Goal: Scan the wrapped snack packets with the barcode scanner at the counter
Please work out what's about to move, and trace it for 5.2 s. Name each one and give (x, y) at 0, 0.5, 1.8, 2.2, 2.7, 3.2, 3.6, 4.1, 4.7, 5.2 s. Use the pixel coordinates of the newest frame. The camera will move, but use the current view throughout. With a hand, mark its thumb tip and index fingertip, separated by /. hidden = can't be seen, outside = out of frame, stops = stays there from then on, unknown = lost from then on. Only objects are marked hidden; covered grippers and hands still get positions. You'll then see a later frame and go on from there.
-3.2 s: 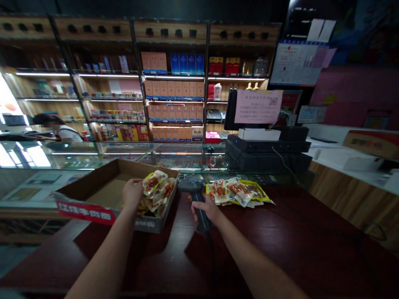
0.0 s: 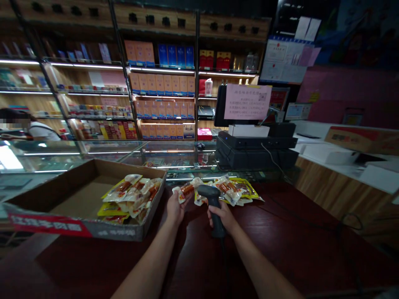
dark grey barcode scanner: (213, 205) (174, 199) (217, 206) stops
clear packet with orange-brown snack: (188, 189) (131, 180) (142, 186) stops
long clear sausage packet: hidden hidden (202, 199) (200, 201) (205, 205) (192, 197) (181, 192) (177, 193) (177, 192) (184, 196)
left hand: (177, 190)/(181, 188) (121, 181)/(123, 179) (205, 197)/(199, 197) (199, 201)/(197, 203) (206, 207)/(201, 208) unknown
right hand: (208, 206)/(208, 204) (167, 202)/(167, 198) (212, 207)/(212, 205) (212, 206)/(212, 204) (213, 207)/(213, 206) (213, 207)/(212, 204) (213, 209)/(211, 205) stops

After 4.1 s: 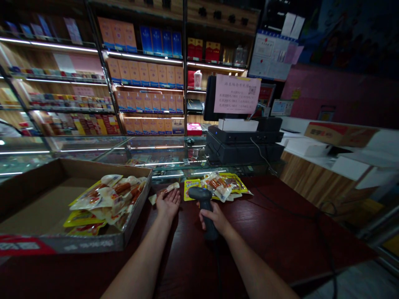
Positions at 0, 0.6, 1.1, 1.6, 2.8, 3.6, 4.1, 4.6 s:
dark grey barcode scanner: (206, 207) (206, 207) (206, 206) (208, 204) (206, 205) (153, 201) (207, 196) (212, 203)
long clear sausage packet: (165, 193) (165, 191) (172, 196) (176, 190) (178, 192) (100, 181) (96, 189) (96, 189)
left hand: (169, 193)/(172, 191) (170, 193)/(168, 192) (180, 196)/(172, 196) (182, 188)/(174, 190) (182, 194)/(175, 189) (117, 177)/(100, 173) (188, 201)/(186, 189) unknown
right hand: (200, 210)/(198, 205) (200, 210)/(198, 205) (201, 209)/(199, 204) (204, 207)/(202, 203) (201, 209)/(200, 205) (145, 206)/(147, 200) (200, 199)/(202, 201) (207, 204)/(207, 201)

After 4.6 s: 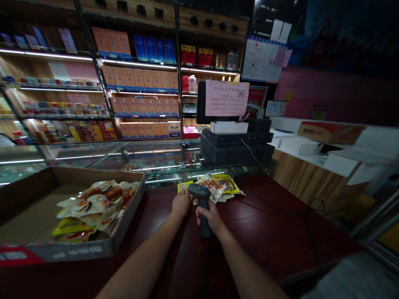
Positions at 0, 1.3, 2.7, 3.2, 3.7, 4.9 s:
dark grey barcode scanner: (203, 204) (194, 211) (195, 210) (150, 208) (175, 204) (240, 189)
yellow-bordered snack packet: hidden (177, 190) (169, 183) (106, 181) (97, 188) (97, 188)
pile of snack packets: (220, 187) (220, 187) (220, 187) (220, 187) (220, 187) (205, 189)
right hand: (197, 206)/(198, 203) (189, 216)/(188, 210) (188, 212)/(189, 208) (141, 215)/(145, 207) (168, 209)/(170, 203) (234, 188)/(235, 186)

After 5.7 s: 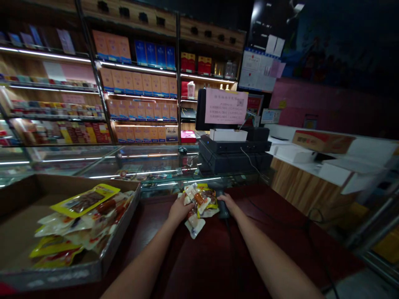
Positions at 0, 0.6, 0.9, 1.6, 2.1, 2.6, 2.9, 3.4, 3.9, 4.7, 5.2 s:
dark grey barcode scanner: (222, 204) (195, 212) (202, 228) (170, 264) (160, 274) (165, 257) (157, 235) (157, 227) (184, 227) (179, 234) (178, 236)
pile of snack packets: (199, 203) (165, 215) (170, 213) stops
clear sausage packet with white ends: hidden (155, 227) (147, 233) (147, 223) (146, 226) (143, 221) (113, 198) (81, 219) hidden hidden hidden
yellow-bordered snack packet: hidden hidden hidden hidden hidden hidden (137, 231) (137, 231) (152, 213) (148, 209) (149, 206)
left hand: (192, 204)/(186, 193) (154, 209)/(147, 199) (153, 242)/(139, 245) (144, 236)/(143, 230) (142, 241)/(141, 237) (140, 236)/(138, 232) (100, 211)/(96, 212) (87, 220)/(78, 207) (154, 222)/(146, 223) (147, 223)/(141, 230) (146, 223)/(141, 231)
right hand: (218, 198)/(215, 196) (192, 206)/(190, 203) (198, 231)/(192, 223) (159, 286)/(162, 263) (144, 295)/(151, 277) (149, 272)/(155, 254) (141, 247)/(149, 238) (143, 236)/(148, 226) (176, 233)/(178, 231) (172, 242)/(170, 231) (172, 243)/(170, 234)

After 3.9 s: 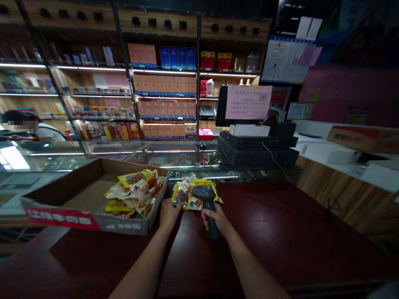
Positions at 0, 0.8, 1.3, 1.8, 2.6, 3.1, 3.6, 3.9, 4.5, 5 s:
dark grey barcode scanner: (208, 206) (205, 210) (204, 212) (199, 201) (196, 195) (212, 205) (212, 205) (214, 202) (214, 202) (201, 197)
yellow-bordered snack packet: (180, 195) (178, 190) (178, 189) (168, 176) (138, 178) (132, 177) stops
clear packet with orange-brown snack: hidden hidden hidden hidden (178, 195) (182, 195) (180, 191) (185, 191) (187, 192) (160, 173)
left hand: (182, 203)/(175, 203) (179, 200)/(174, 205) (178, 200)/(173, 206) (161, 184)/(156, 190) (151, 182)/(147, 177) (192, 196)/(187, 206) (176, 194)/(174, 198) (178, 195)/(178, 197) (179, 196)/(179, 198) (150, 180)/(156, 176)
right hand: (203, 210)/(203, 209) (200, 215)/(196, 208) (200, 216)/(197, 211) (194, 205)/(193, 204) (192, 198)/(193, 203) (208, 207)/(207, 204) (208, 207)/(206, 204) (210, 205)/(208, 202) (210, 204)/(208, 202) (197, 200)/(197, 204)

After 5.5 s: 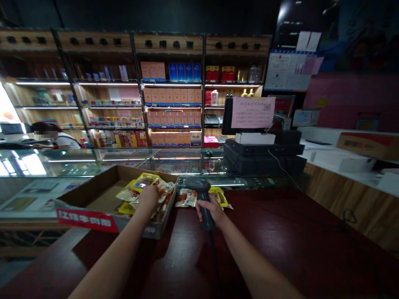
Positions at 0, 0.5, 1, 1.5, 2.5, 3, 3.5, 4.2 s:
dark grey barcode scanner: (203, 199) (215, 201) (221, 208) (222, 206) (219, 210) (211, 201) (195, 200) (232, 204)
clear sausage packet: hidden (183, 197) (184, 195) (186, 199) (191, 201) (171, 182) (158, 190) (160, 194)
left hand: (156, 191)/(158, 193) (167, 190)/(169, 184) (185, 195)/(184, 194) (190, 202)/(185, 198) (194, 208)/(189, 203) (174, 187)/(168, 180) (151, 189)/(149, 189) (213, 198)/(205, 198)
right hand: (198, 201)/(198, 205) (210, 202)/(210, 204) (217, 208)/(215, 206) (218, 208)/(216, 206) (215, 212)/(213, 209) (206, 202)/(206, 207) (190, 203)/(187, 198) (229, 204)/(228, 206)

